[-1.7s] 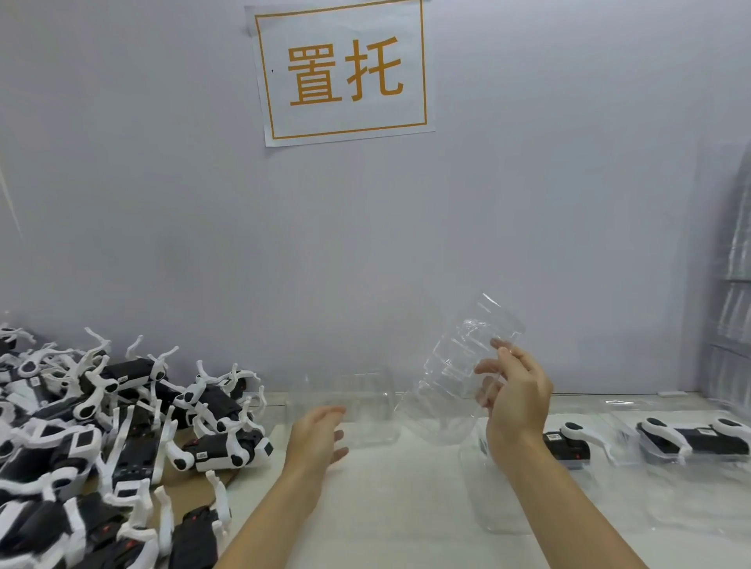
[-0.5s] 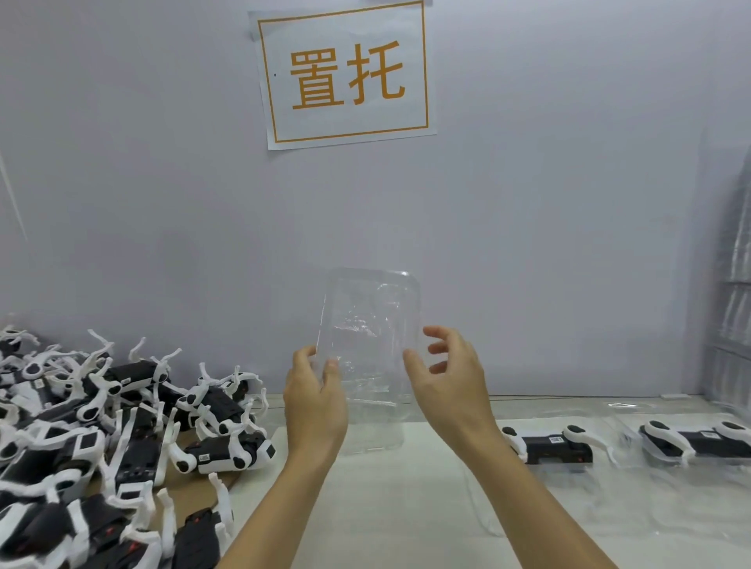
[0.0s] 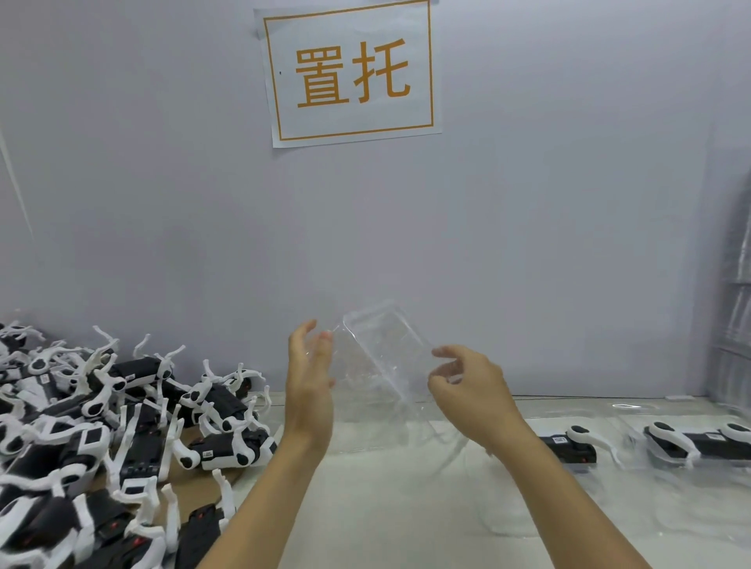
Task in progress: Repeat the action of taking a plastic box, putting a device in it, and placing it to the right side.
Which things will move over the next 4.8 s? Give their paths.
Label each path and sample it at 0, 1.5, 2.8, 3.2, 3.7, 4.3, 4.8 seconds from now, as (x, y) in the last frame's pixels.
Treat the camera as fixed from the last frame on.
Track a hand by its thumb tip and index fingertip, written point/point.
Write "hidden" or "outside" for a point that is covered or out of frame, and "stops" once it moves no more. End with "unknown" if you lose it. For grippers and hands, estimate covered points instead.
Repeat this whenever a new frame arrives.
clear plastic tray: (387, 375) (376, 496) (376, 496) (386, 500) (386, 494) stops
black and white robot dog toy: (228, 448) (312, 369) (413, 377) (371, 418) (379, 444) (384, 459) (384, 460)
left hand: (326, 331)/(323, 314) (265, 351)/(295, 340) (325, 434)/(343, 425) (337, 441)/(352, 443) (344, 423)/(353, 433) (340, 447)/(353, 435) (345, 435)/(353, 418)
right hand: (439, 378)/(432, 350) (365, 423)/(368, 380) (410, 396)/(412, 380) (372, 441)/(370, 416) (384, 449)/(378, 434) (386, 461)/(385, 434) (387, 457)/(388, 427)

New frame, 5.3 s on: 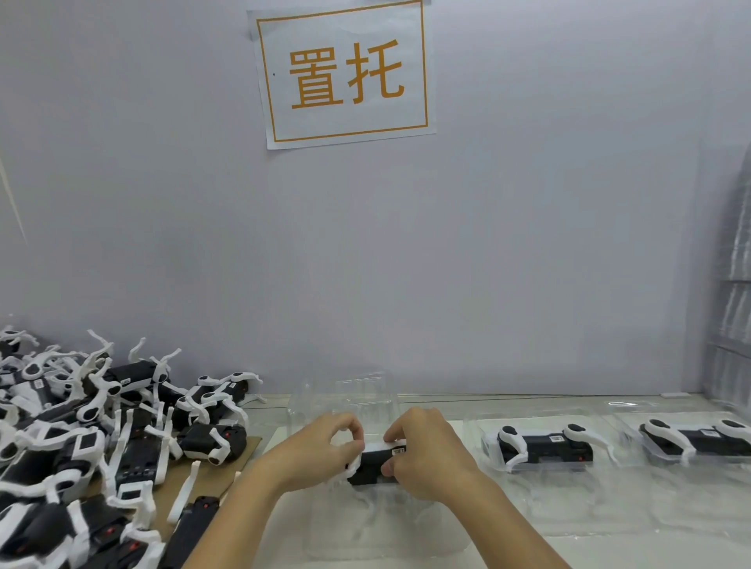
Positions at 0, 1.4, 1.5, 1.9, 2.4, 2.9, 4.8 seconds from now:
clear plastic tray: (383, 493) (383, 493) (383, 493) (383, 493) (383, 493) (383, 493) (631, 390)
black and white robot dog toy: (384, 462) (386, 459) (385, 458) (388, 458) (388, 460) (386, 459) (604, 371)
left hand: (367, 438)/(364, 443) (375, 458)/(364, 441) (374, 457)/(364, 440) (376, 456)/(365, 439) (374, 449)/(363, 438) (373, 432)/(363, 434) (523, 366)/(530, 375)
right hand: (385, 457)/(386, 428) (414, 438)/(412, 417) (416, 436)/(426, 437) (418, 435)/(437, 445) (408, 441)/(421, 443) (407, 439)/(399, 427) unknown

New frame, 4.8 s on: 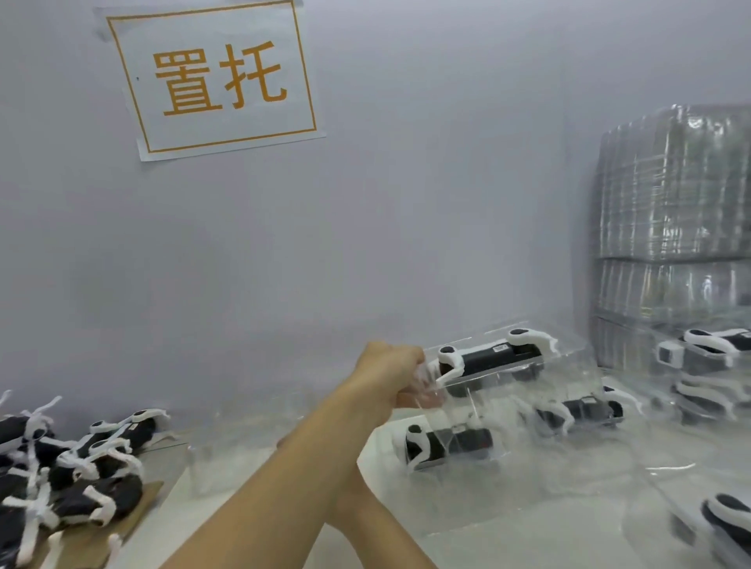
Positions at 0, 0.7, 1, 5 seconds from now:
clear plastic tray: (505, 375) (426, 358) (393, 351) hidden
black and white robot dog toy: (487, 359) (412, 347) (382, 342) hidden

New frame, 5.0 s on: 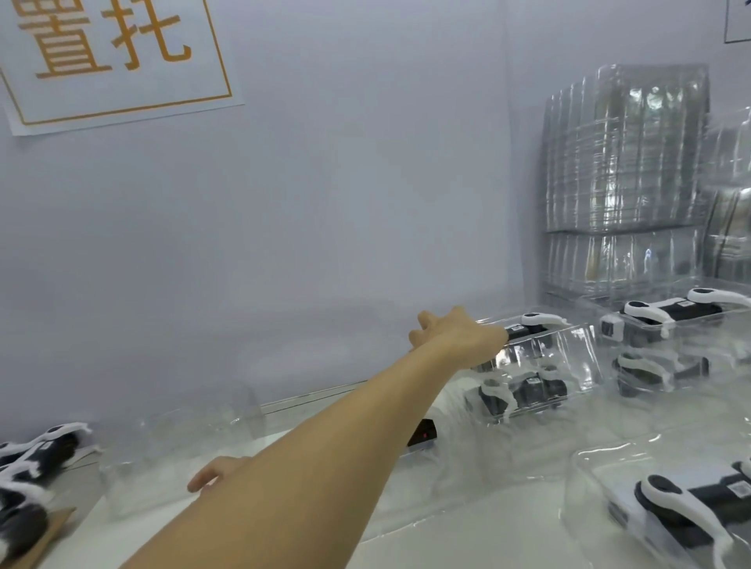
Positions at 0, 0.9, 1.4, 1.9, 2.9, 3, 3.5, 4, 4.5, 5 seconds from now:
clear plastic tray: hidden hidden hidden (189, 448) (162, 427) (158, 418) (181, 364) outside outside outside

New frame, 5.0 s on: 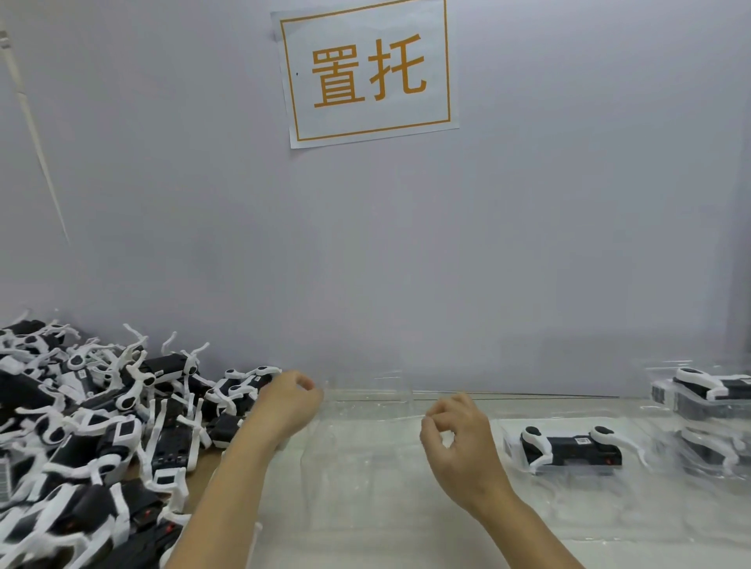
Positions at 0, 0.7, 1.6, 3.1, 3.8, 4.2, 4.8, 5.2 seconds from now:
clear plastic tray: (370, 475) (370, 475) (370, 475) (370, 475) (370, 475) (370, 475) (390, 484) (388, 485)
black and white robot dog toy: (232, 431) (252, 426) (387, 407) (399, 378) (417, 376) (435, 375) (398, 433) (396, 440)
left hand: (311, 386)/(316, 387) (261, 406)/(281, 395) (362, 328)/(364, 319) (373, 332)/(382, 359) (354, 354)/(365, 353) (336, 442)/(353, 417) (356, 406)/(369, 421) (365, 415)/(373, 425)
right hand: (426, 422)/(429, 455) (418, 450)/(402, 450) (388, 419)/(399, 349) (401, 392)/(403, 365) (416, 386)/(416, 378) (432, 380)/(438, 374) (393, 430)/(392, 406) (389, 436)/(390, 419)

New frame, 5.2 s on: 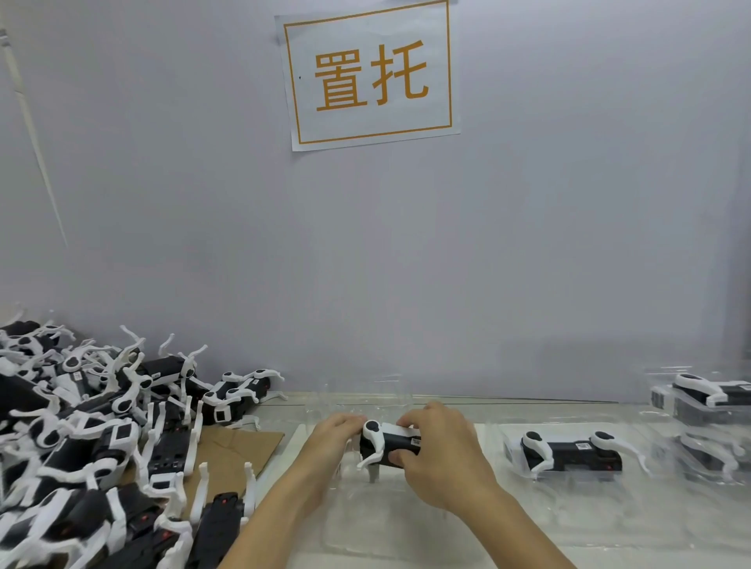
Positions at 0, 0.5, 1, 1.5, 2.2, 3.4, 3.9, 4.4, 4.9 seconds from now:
black and white robot dog toy: (397, 445) (397, 450) (397, 455) (398, 464) (400, 466) (406, 462) stops
left hand: (365, 419)/(373, 429) (363, 423)/(370, 429) (365, 432)/(368, 429) (365, 448)/(369, 431) (389, 442)/(380, 445) (390, 433)/(375, 445) (360, 399)/(376, 421) (366, 408)/(376, 422) (370, 428)/(376, 422)
right hand: (389, 441)/(390, 423) (394, 443)/(397, 436) (396, 448)/(399, 436) (399, 454)/(408, 441) (396, 452)/(403, 428) (431, 437)/(434, 433) (358, 449)/(367, 455) (368, 449)/(375, 471) (439, 437)/(444, 459)

